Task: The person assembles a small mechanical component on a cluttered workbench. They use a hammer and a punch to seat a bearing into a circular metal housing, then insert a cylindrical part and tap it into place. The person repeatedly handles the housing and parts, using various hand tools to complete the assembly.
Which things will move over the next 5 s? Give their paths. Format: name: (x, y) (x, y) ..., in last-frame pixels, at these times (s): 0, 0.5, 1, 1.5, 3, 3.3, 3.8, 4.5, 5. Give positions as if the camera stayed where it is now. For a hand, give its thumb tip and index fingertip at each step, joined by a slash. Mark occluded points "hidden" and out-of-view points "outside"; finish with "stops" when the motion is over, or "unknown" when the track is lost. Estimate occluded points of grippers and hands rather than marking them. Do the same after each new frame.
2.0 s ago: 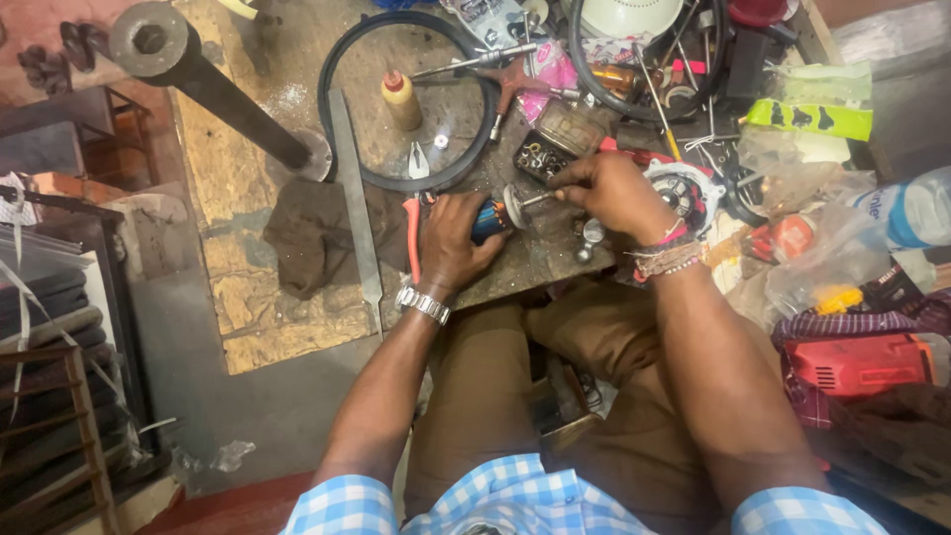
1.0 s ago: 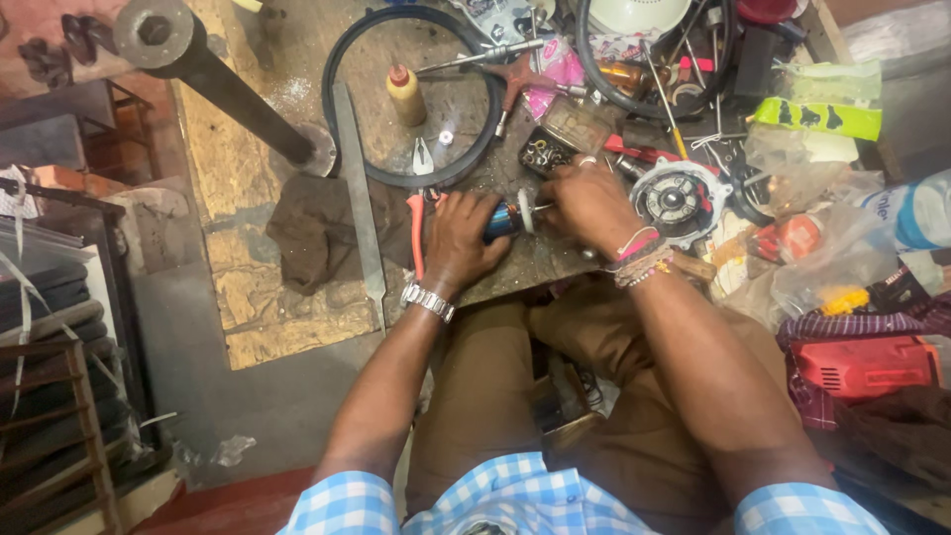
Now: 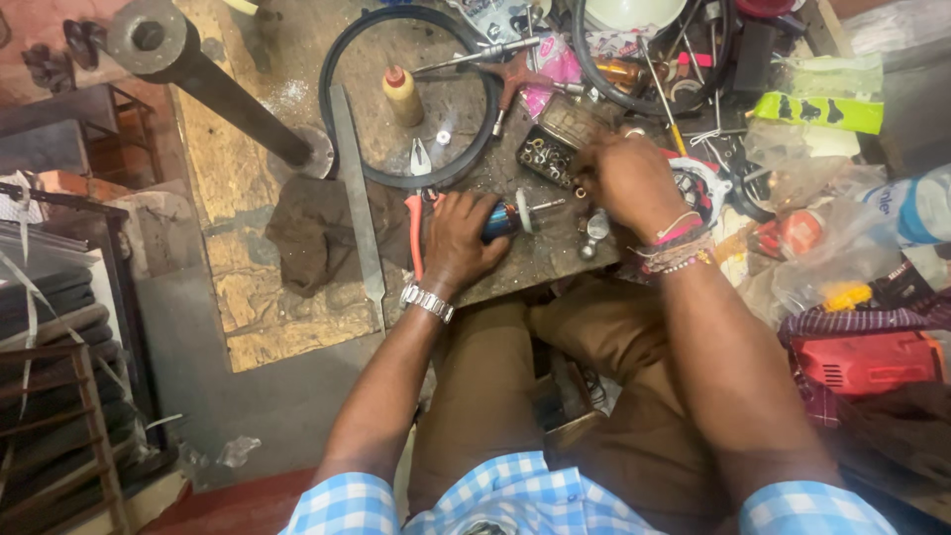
right hand: (587, 185)/(578, 171) (549, 212)/(546, 199) (554, 207)/(554, 190) (598, 177)/(604, 181) (546, 212)/(542, 195) (545, 212)/(541, 203) (546, 205)/(544, 204) (541, 192)/(534, 189) (593, 213)/(593, 201)

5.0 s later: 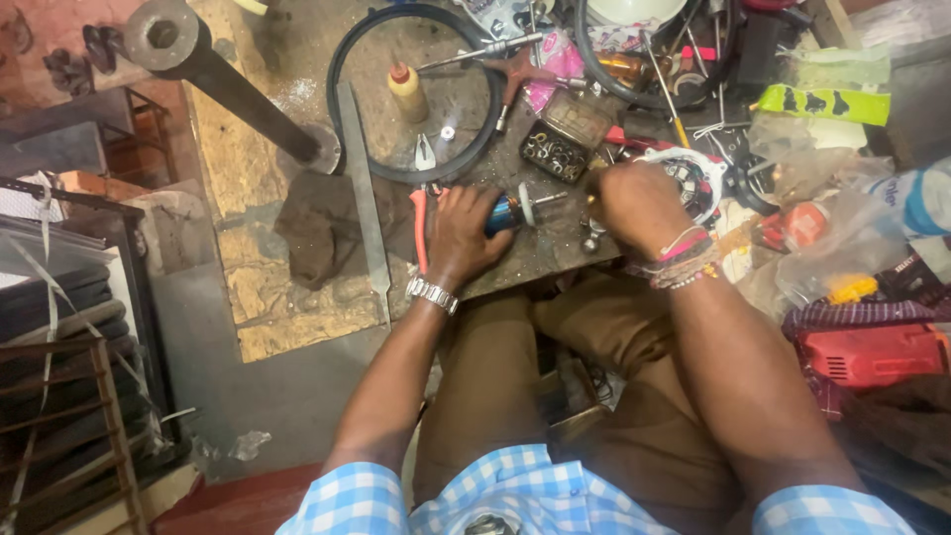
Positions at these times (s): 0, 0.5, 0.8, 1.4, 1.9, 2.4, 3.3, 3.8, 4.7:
blue motor armature with shaft: (507, 213) (506, 204) (503, 202) (505, 205) (501, 205) (503, 201) (389, 214) (383, 208) (371, 216)
round metal motor housing: (689, 184) (689, 184) (689, 184) (693, 194) (702, 146) (637, 134) (634, 123) (559, 173) (495, 221)
ball-peen hammer with wooden handle: (609, 238) (609, 238) (609, 238) (609, 238) (609, 238) (609, 238) (609, 238) (609, 238) (653, 220)
small brass bushing: (591, 199) (566, 210) (552, 216) (552, 216) (552, 216) (552, 216) (552, 216) hidden hidden
left hand: (506, 231)/(497, 191) (513, 225)/(493, 184) (513, 225)/(492, 185) (518, 229)/(489, 179) (515, 229)/(483, 176) (501, 229)/(493, 178) (397, 237)/(382, 191) (394, 233)/(366, 181) (569, 213)/(565, 198)
right hand: (596, 206)/(596, 195) (563, 218)/(567, 221) (597, 209)/(607, 197) (691, 183)/(711, 149) (707, 133)/(727, 113) (650, 132)/(671, 115) (661, 131)/(679, 117) (588, 171)/(592, 155) (651, 237)/(662, 224)

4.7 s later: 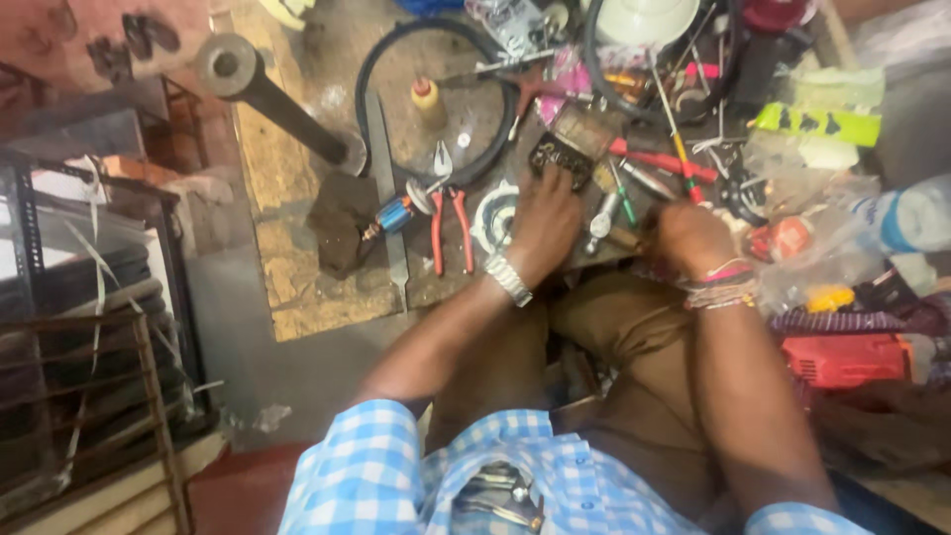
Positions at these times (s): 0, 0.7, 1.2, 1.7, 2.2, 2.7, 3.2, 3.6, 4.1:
ball-peen hammer with wooden handle: (632, 238) (626, 230) (600, 160) (350, 85) (256, 59) (243, 53) (341, 24) (340, 24) (257, 45)
small brass bushing: hidden (484, 166) (237, 74) (244, 65) (261, 76) (245, 64) stops
left hand: (572, 219)/(569, 206) (485, 185)/(478, 159) (242, 83)/(219, 70) (257, 75)/(227, 65) (260, 81)/(231, 74) (260, 81)/(231, 73) (248, 76)/(224, 68) (244, 86)/(225, 68) (258, 82)/(227, 72)
right hand: (648, 244)/(660, 233) (632, 249)/(650, 229) (602, 220)/(610, 151) (390, 138)/(384, 72) (279, 82)/(247, 52) (277, 90)/(244, 47) (326, 44)/(324, 9) (346, 55)/(326, 12) (290, 78)/(258, 30)

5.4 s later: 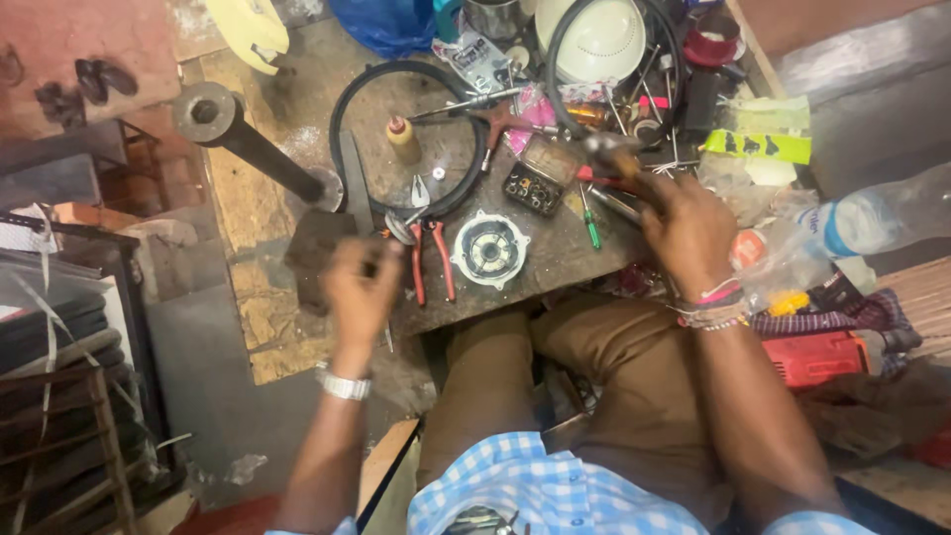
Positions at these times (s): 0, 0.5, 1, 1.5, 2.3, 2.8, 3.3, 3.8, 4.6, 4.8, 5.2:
blue motor armature with shaft: (392, 232) (392, 232) (391, 233) (422, 247) (489, 247) (497, 257) (494, 271) (487, 264) (501, 265) (494, 263) (493, 266)
ball-peen hammer with wooden handle: (632, 171) (671, 192) stops
small brass bushing: hidden (521, 293) (525, 266) (547, 220) (543, 228) (544, 240) (543, 243) (541, 247) (541, 250) (539, 247) (540, 256)
left hand: (394, 246)/(385, 248) (522, 296)/(515, 303) (420, 269)/(395, 232) (423, 270)/(415, 228) (483, 272)/(484, 227) (488, 285)/(492, 241) (489, 296)/(492, 252) (487, 286)/(486, 238) (494, 289)/(496, 248) stops
right hand: (643, 208)/(639, 171) (560, 280)/(558, 254) (528, 278)/(526, 261) (549, 233)/(546, 211) (545, 239)/(536, 220) (542, 240)/(553, 244) (541, 262)/(549, 255) (544, 259)/(540, 232) (542, 251)/(553, 262) (542, 247)/(546, 245) (541, 254)/(549, 255)

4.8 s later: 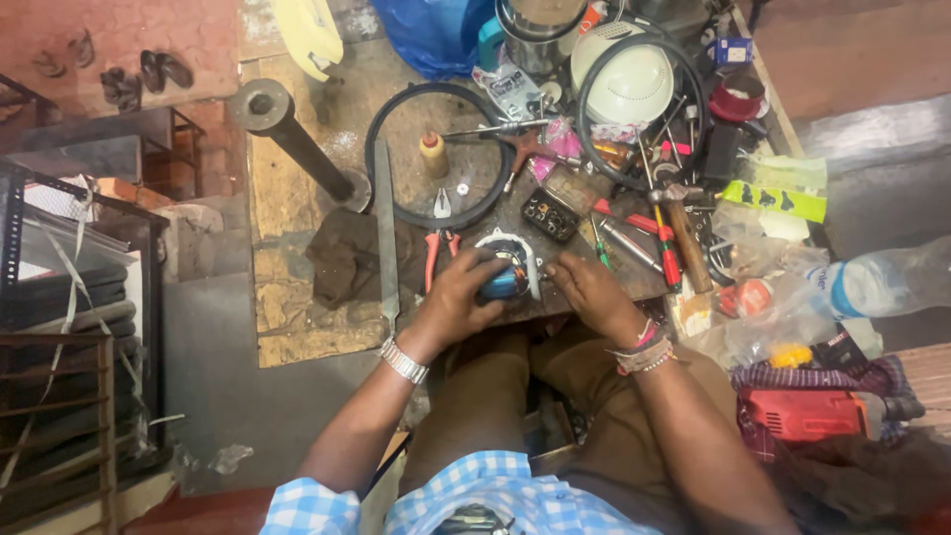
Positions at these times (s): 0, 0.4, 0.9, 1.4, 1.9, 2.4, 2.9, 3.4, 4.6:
blue motor armature with shaft: (504, 281) (502, 284) (506, 281) (498, 265) (479, 268) (464, 279) (338, 267) (351, 267) (348, 272)
round metal motor housing: (507, 253) (507, 253) (507, 253) (507, 253) (507, 253) (507, 253) (507, 253) (507, 253) (526, 262)
small brass bushing: (548, 270) (549, 280) (548, 270) hidden hidden hidden (553, 252) (541, 259) (548, 257)
left hand: (502, 305)/(506, 261) (496, 307)/(502, 263) (500, 303)/(510, 262) (495, 287)/(502, 244) (480, 286)/(479, 242) (464, 296)/(468, 249) (358, 277)/(325, 255) (373, 282)/(326, 249) (533, 305)/(503, 225)
right hand: (552, 271)/(556, 270) (550, 278)/(557, 281) (548, 272)/(556, 281) (557, 260)/(559, 253) (537, 261)/(527, 242) (563, 266)/(553, 246) (548, 262)/(551, 245) (543, 264)/(545, 250) (548, 265)/(546, 253)

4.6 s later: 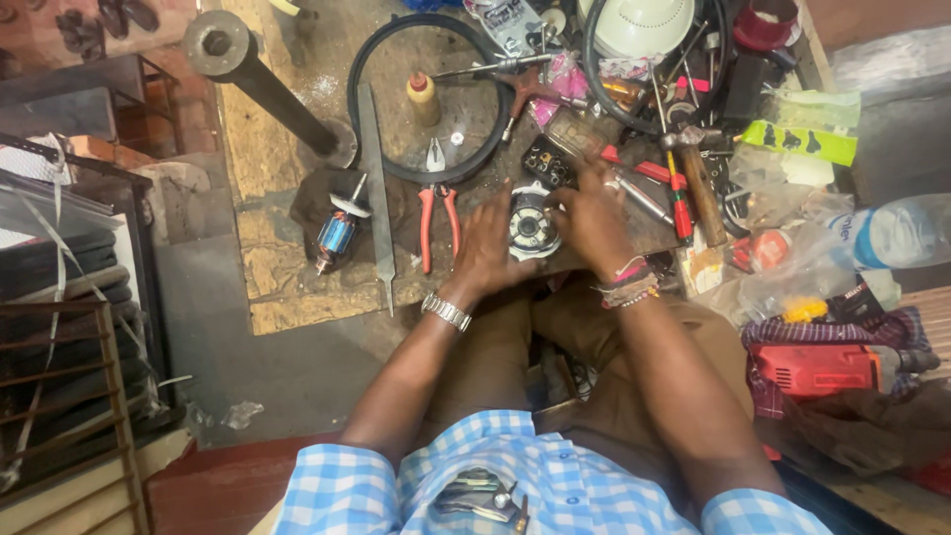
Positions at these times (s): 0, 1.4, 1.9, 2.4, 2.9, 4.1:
small brass bushing: (551, 210) hidden hidden hidden hidden (588, 185)
left hand: (536, 262)/(502, 177) (537, 266)/(511, 186) (535, 267)/(508, 185) (537, 266)/(513, 185) (533, 267)/(509, 188) (528, 265)/(532, 223)
right hand: (551, 219)/(550, 206) (536, 229)/(538, 211) (535, 229)/(537, 212) (533, 226)/(541, 210) (528, 228)/(541, 208) (591, 188)/(597, 175)

